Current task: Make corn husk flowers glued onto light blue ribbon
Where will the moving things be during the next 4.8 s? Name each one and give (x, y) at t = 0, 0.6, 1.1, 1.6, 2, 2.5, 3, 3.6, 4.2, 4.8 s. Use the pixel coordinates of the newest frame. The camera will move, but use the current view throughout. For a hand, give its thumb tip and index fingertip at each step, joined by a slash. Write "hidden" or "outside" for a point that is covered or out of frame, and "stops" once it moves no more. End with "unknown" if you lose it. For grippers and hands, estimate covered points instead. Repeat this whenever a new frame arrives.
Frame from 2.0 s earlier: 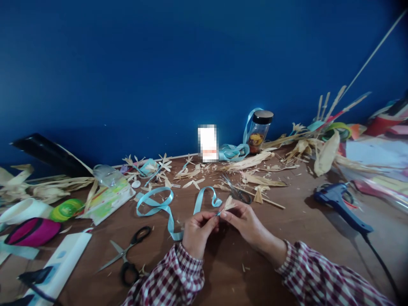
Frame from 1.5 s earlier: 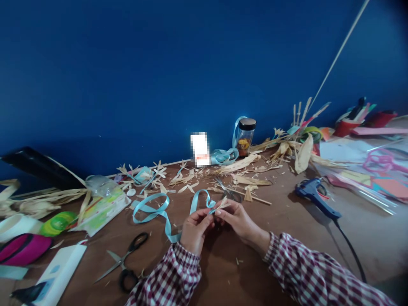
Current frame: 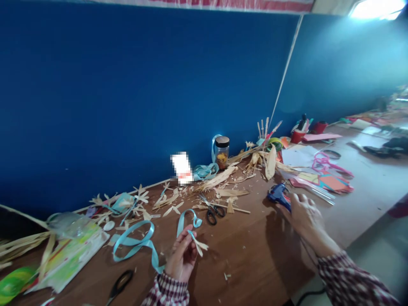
blue hot glue gun: (279, 196) (284, 185) (282, 185) (294, 180) (263, 199) (226, 226) (225, 229) (225, 227) (226, 225) (226, 224)
left hand: (192, 236)/(187, 223) (193, 235)/(190, 233) (198, 237)/(192, 235) (198, 238)/(196, 232) (196, 237)/(197, 236) (193, 236)/(195, 241) stops
right hand: (279, 201)/(285, 196) (287, 194)/(287, 188) (284, 190)/(281, 196) (301, 183)/(289, 185) (267, 206)/(262, 215) (232, 237)/(233, 249) (230, 239)/(233, 251) (231, 238)/(233, 248) (231, 236)/(232, 247) (230, 234)/(232, 247)

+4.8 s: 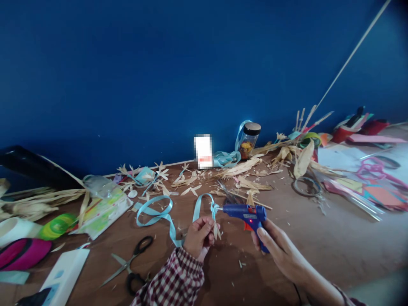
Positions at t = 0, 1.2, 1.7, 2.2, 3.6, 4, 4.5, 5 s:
corn husk flower with light blue ribbon wrap: (216, 226) (216, 226) (217, 227) (219, 229) (224, 241) stops
blue hot glue gun: (252, 216) (309, 194) (306, 199) stops
left hand: (214, 219)/(212, 224) (216, 221)/(213, 224) (216, 220)/(213, 223) (218, 223)/(214, 227) (224, 231)/(220, 237) (225, 232)/(220, 238) (227, 233)/(222, 238) (223, 227)/(221, 237)
right hand: (257, 227)/(256, 241) (317, 208)/(318, 198) (315, 214)/(315, 201) (261, 227)/(252, 225) (227, 223)/(221, 227) (226, 225)/(221, 229) (223, 223)/(221, 229) (228, 220)/(220, 226)

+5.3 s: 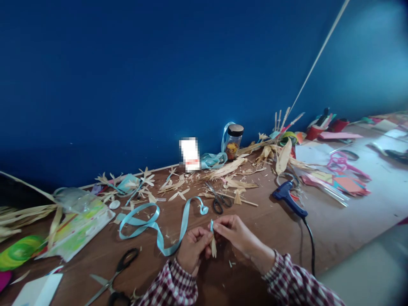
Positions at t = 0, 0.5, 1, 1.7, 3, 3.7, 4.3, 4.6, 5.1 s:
corn husk flower with light blue ribbon wrap: (213, 241) (213, 240) (212, 239) (212, 230) (210, 230) (210, 230) (211, 238) (214, 243) (214, 245)
left hand: (213, 232)/(210, 241) (212, 232)/(211, 236) (213, 231)/(210, 235) (211, 236)/(215, 234) (210, 236)/(214, 235) (209, 235)/(212, 237) (212, 229)/(213, 232) (214, 232)/(216, 240) (215, 235)/(215, 244)
right hand: (212, 225)/(210, 231) (211, 225)/(207, 228) (212, 222)/(211, 227) (214, 227)/(212, 231) (212, 235)/(208, 233) (210, 232)/(209, 228) (214, 223)/(210, 224) (215, 225)/(212, 228) (214, 231)/(212, 231)

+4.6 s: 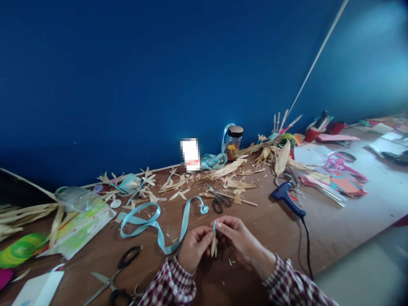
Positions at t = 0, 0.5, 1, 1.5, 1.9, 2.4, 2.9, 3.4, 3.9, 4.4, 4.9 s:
corn husk flower with light blue ribbon wrap: (214, 241) (215, 243) (214, 233) (213, 231) (210, 231) (213, 240) (214, 249) (212, 229) (209, 227) (208, 230) (205, 220)
left hand: (215, 230)/(216, 239) (215, 233)/(215, 243) (213, 235)/(212, 246) (209, 234)/(210, 241) (209, 231)/(212, 237) (214, 233)/(212, 243) (216, 236)/(214, 244) (208, 233)/(211, 237) (207, 230)/(207, 234) (206, 223)/(204, 217) (200, 222)/(196, 223)
right hand: (216, 223)/(212, 226) (214, 229)/(212, 230) (212, 228)/(213, 234) (209, 230)/(209, 227) (208, 229)/(207, 226) (211, 228)/(212, 230) (214, 231)/(212, 234) (208, 230)/(207, 223) (205, 228)/(205, 222) (225, 224)/(226, 228) (222, 218)/(223, 225)

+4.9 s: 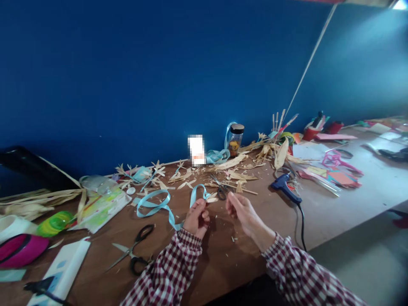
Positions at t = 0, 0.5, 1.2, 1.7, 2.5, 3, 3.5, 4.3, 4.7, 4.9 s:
right hand: (225, 196)/(226, 204) (207, 200)/(207, 200) (210, 200)/(210, 200) (209, 205)/(205, 204) stops

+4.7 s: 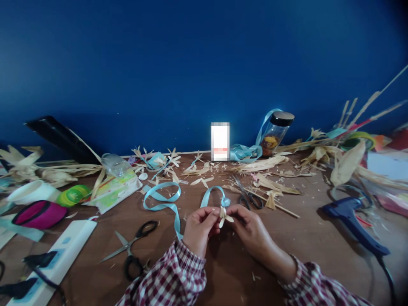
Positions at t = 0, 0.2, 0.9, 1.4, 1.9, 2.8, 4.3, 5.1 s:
left hand: (220, 209)/(221, 212) (219, 211)/(219, 206) (221, 212)/(221, 217) (224, 214)/(225, 208) (221, 211)/(222, 221) (221, 210)/(222, 219) (227, 218)/(225, 218) (229, 221)/(227, 229)
right hand: (228, 217)/(223, 217) (228, 217)/(222, 216) (228, 220)/(226, 221) (228, 219)/(223, 216) (228, 221)/(223, 221) (228, 219)/(227, 218) (224, 222)/(230, 220) (227, 224)/(236, 222)

